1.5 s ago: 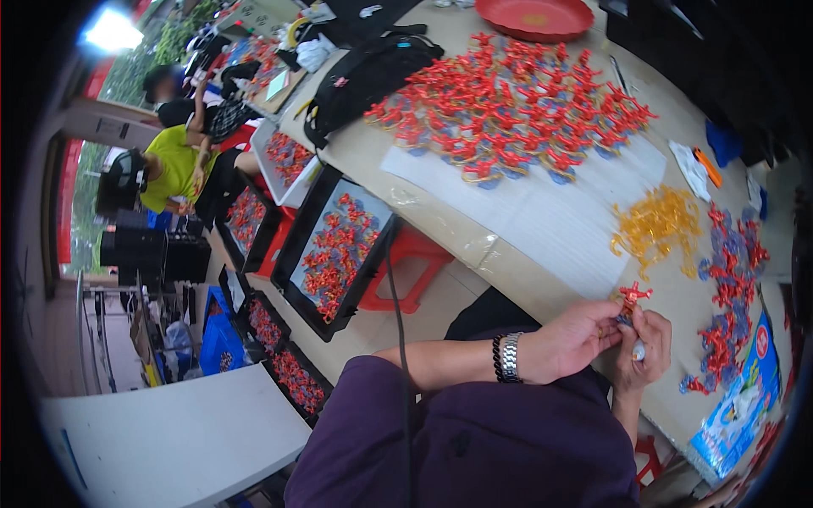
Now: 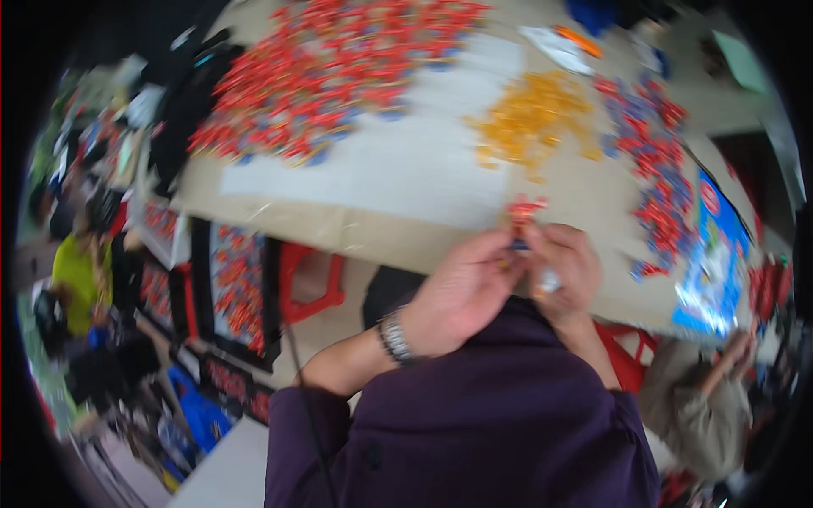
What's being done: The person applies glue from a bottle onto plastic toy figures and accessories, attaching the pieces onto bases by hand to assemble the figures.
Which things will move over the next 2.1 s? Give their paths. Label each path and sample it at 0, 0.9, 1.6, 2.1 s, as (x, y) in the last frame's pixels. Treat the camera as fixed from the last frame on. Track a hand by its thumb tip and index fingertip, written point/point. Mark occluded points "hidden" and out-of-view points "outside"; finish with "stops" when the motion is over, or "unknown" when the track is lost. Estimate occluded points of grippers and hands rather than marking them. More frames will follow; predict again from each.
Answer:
translucent yellow plastic ribbon accessory: (508, 262) hidden (503, 260) (507, 226)
left hand: (498, 229)/(515, 219) (515, 227)/(526, 224) (501, 228)/(516, 222) (497, 227)/(517, 213)

